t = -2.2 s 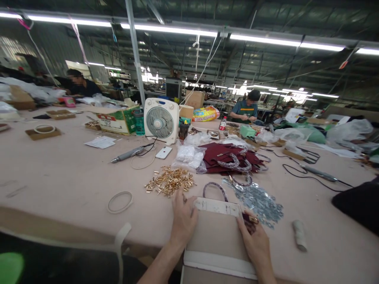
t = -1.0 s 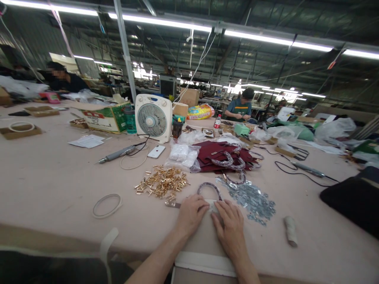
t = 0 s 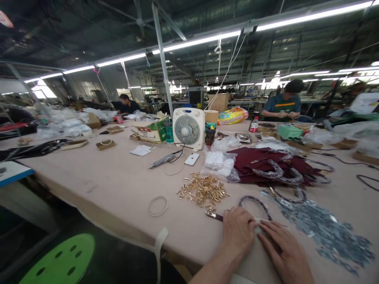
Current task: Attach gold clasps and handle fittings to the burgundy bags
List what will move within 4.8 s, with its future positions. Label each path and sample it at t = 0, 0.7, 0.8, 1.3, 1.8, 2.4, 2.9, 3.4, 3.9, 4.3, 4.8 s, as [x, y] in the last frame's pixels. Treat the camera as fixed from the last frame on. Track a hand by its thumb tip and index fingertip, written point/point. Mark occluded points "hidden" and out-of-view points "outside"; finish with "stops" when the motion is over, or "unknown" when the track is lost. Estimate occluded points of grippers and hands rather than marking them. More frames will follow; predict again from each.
bag panel with beige backing and handle: [256, 264] [257, 266] [263, 270] [275, 265] [277, 266] [274, 266] [273, 267] [265, 267] [264, 268] [263, 267] [271, 265]
small silver backing plate: hidden hidden hidden hidden hidden hidden [293, 210] [261, 223] [260, 223] [258, 222] [262, 224]
left hand: [257, 224]/[255, 225] [266, 241]/[264, 229] [266, 241]/[265, 228] [261, 233]/[263, 218] [261, 233]/[262, 218] [262, 234]/[263, 219] [264, 237]/[263, 219] [266, 235]/[263, 218] [267, 236]/[263, 218] [254, 225]/[261, 217] [255, 225]/[261, 217]
right hand: [261, 239]/[260, 227] [268, 243]/[266, 232] [270, 243]/[267, 231] [318, 244]/[310, 233] [327, 233]/[321, 226] [290, 215]/[286, 210] [296, 212]/[293, 211] [267, 222]/[263, 223] [267, 223]/[266, 229] [263, 223]/[261, 224] [286, 223]/[280, 218]

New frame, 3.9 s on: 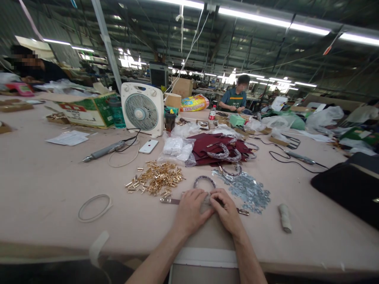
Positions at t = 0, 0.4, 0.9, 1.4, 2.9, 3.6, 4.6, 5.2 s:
bag panel with beige backing and handle: [207, 237] [206, 237] [212, 233] [217, 231] [210, 234] stops
left hand: [212, 209]/[210, 195] [203, 202]/[209, 194] [204, 203]/[209, 195] [204, 203]/[209, 194] [233, 211]/[228, 202] [228, 209]/[226, 204] [228, 206]/[227, 204] [231, 209]/[227, 204]
right hand: [212, 198]/[212, 204] [210, 199]/[208, 200] [226, 195]/[222, 192] [232, 188]/[233, 185] [243, 204]/[238, 200] [237, 206]/[235, 202] stops

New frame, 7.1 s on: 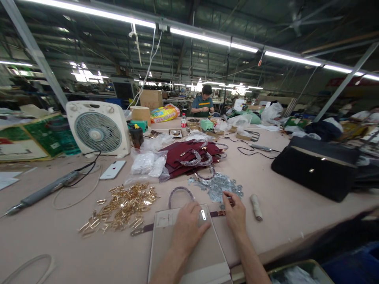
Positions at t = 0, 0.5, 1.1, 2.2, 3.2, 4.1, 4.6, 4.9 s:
bag panel with beige backing and handle: [187, 252] [187, 250] [193, 257] [188, 266] [191, 263] [194, 257] [195, 254] [191, 256]
gray cylindrical pressing tool: [256, 207] [256, 207] [256, 207] [256, 207] [256, 207] [256, 206] [227, 216] [218, 215]
slotted silver metal washer: hidden [210, 193] [218, 190] [178, 213] [160, 236] [166, 234] stops
left hand: [206, 225]/[204, 211] [205, 223]/[204, 211] [168, 239]/[165, 223] [175, 248]/[164, 221] [172, 243]/[166, 225] [172, 241]/[165, 219] [171, 239]/[166, 219] [170, 239]/[167, 219]

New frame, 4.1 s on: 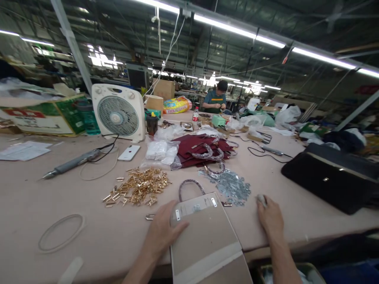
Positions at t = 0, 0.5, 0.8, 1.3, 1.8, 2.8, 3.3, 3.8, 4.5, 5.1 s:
gray cylindrical pressing tool: [263, 204] [237, 208] [228, 206] [227, 208] [227, 204] [224, 205] [222, 204] [215, 193] [215, 193] [228, 193]
left hand: [183, 222]/[177, 202] [183, 220]/[178, 202] [182, 219]/[180, 202] [211, 202]/[211, 193] [210, 203]/[211, 196] [209, 202]/[211, 197] [210, 202]/[211, 197] [216, 210]/[210, 199] [219, 212]/[210, 200] [221, 216]/[213, 199]
right hand: [258, 200]/[262, 196] [245, 192]/[239, 194] [244, 193]/[238, 199] [241, 196]/[235, 204] [240, 196]/[233, 202] [236, 197]/[228, 204] [234, 195]/[227, 202] [216, 177]/[214, 186] [214, 175]/[213, 183] [237, 181]/[232, 192]

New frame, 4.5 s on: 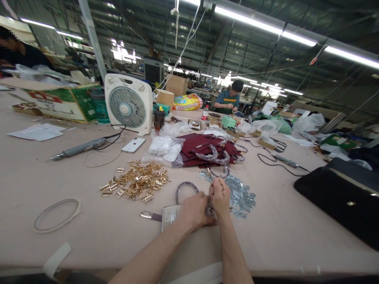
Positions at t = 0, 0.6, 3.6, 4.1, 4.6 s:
bag panel with beige backing and handle: [195, 246] [197, 249] [194, 259] stops
gray cylindrical pressing tool: [216, 200] [229, 204] [220, 210] [224, 209] [222, 213]
right hand: [216, 180]/[214, 189] [242, 192]/[235, 204] [228, 195]/[223, 200] stops

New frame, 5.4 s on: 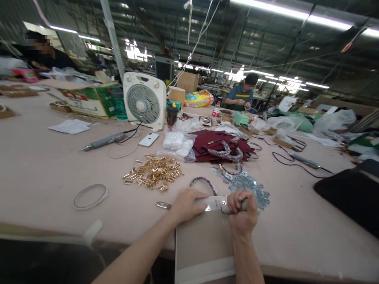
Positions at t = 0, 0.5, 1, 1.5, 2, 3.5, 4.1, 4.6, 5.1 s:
gray cylindrical pressing tool: [235, 207] [221, 210] [218, 211] [221, 210] [218, 211] [210, 206] [213, 197] [214, 201] [213, 196]
left hand: [206, 206]/[210, 197] [206, 205]/[209, 197] [206, 205]/[210, 198] [205, 205]/[209, 197] [204, 203]/[211, 200] [207, 211]/[209, 205] [209, 215]/[210, 199] [210, 214]/[209, 199] [212, 215]/[209, 195]
right hand: [249, 194]/[239, 202] [234, 202]/[227, 210] [229, 205]/[221, 211] [237, 205]/[229, 206] [230, 207]/[220, 209] [212, 196]/[207, 204] [219, 177]/[214, 185] [225, 191]/[218, 199] [223, 184]/[216, 193]

